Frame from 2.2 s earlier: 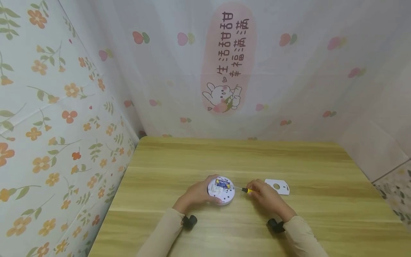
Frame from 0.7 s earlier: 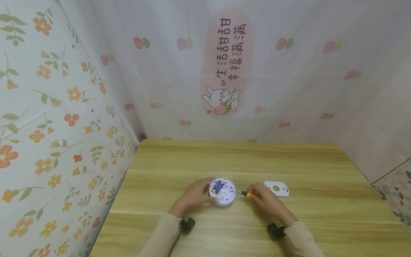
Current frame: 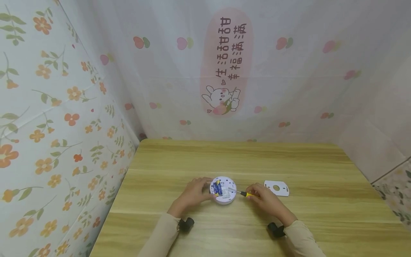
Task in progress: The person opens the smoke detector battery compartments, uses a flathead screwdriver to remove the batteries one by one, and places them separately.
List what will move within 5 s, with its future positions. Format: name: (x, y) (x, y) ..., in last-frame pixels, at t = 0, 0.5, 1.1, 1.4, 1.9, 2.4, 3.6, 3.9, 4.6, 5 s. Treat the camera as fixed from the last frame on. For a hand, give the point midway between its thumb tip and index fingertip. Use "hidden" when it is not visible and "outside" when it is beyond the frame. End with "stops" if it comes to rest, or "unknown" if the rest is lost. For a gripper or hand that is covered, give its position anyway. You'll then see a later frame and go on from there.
blue and yellow battery: (215, 189) (216, 192) (218, 192) (218, 193) (220, 193) stops

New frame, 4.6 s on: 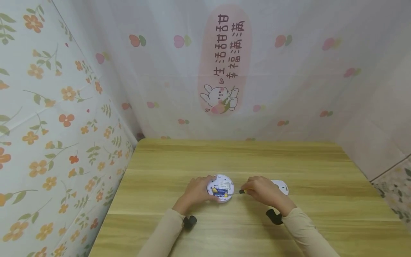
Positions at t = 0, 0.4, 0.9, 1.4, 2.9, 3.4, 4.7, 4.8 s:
yellow-handled flathead screwdriver: (243, 191) (247, 195) (248, 196) (246, 198) (260, 196) (271, 200) (275, 201) (276, 201)
right hand: (247, 192) (248, 194) (249, 196) (248, 198) (260, 196) (269, 198) stops

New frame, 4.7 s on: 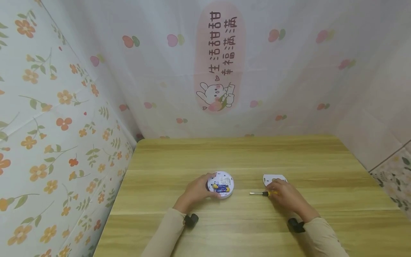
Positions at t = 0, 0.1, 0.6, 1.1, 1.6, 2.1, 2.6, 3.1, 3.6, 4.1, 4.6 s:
blue and yellow battery: (223, 190) (223, 190) (224, 190) (225, 189) (225, 189) (226, 189) (226, 188) (227, 188) (238, 182) (250, 182) (257, 190)
right hand: (272, 193) (271, 192) (269, 185) (258, 181) (242, 180) (233, 184) (230, 187) (231, 187) (242, 182) (255, 183) (261, 191)

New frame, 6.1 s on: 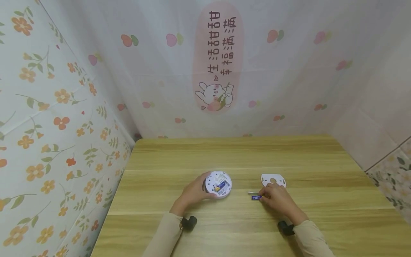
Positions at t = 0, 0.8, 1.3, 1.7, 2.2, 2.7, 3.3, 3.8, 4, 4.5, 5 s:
blue and yellow battery: (220, 186) (221, 186) (221, 185) (221, 185) (222, 183) (222, 182) (222, 182) (223, 181) (225, 183) (229, 184) (239, 186)
right hand: (263, 199) (258, 191) (245, 189) (235, 187) (227, 188) (225, 188) (226, 187) (228, 185) (230, 185) (234, 186) (244, 187)

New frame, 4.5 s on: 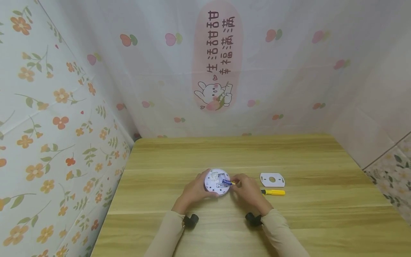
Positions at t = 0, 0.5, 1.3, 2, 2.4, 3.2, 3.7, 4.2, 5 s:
blue and yellow battery: (229, 183) (238, 184) (254, 192) (258, 200) stops
right hand: (234, 185) (244, 186) (260, 194) (265, 201) (264, 202) (264, 202) (262, 194) (269, 179) (271, 176)

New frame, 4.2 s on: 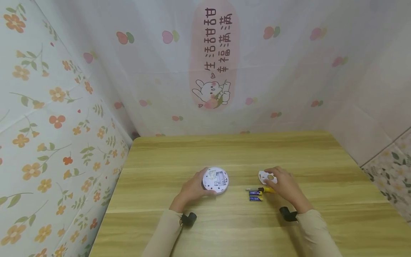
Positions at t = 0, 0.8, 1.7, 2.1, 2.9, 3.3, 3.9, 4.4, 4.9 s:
white cover plate: (268, 177) (270, 177) (268, 176) (268, 176) (260, 171) (248, 169) (226, 173) (219, 176) (215, 179)
right hand: (267, 177) (269, 174) (268, 179) (268, 179) (261, 172) (249, 170) (228, 174) (220, 178) (215, 181)

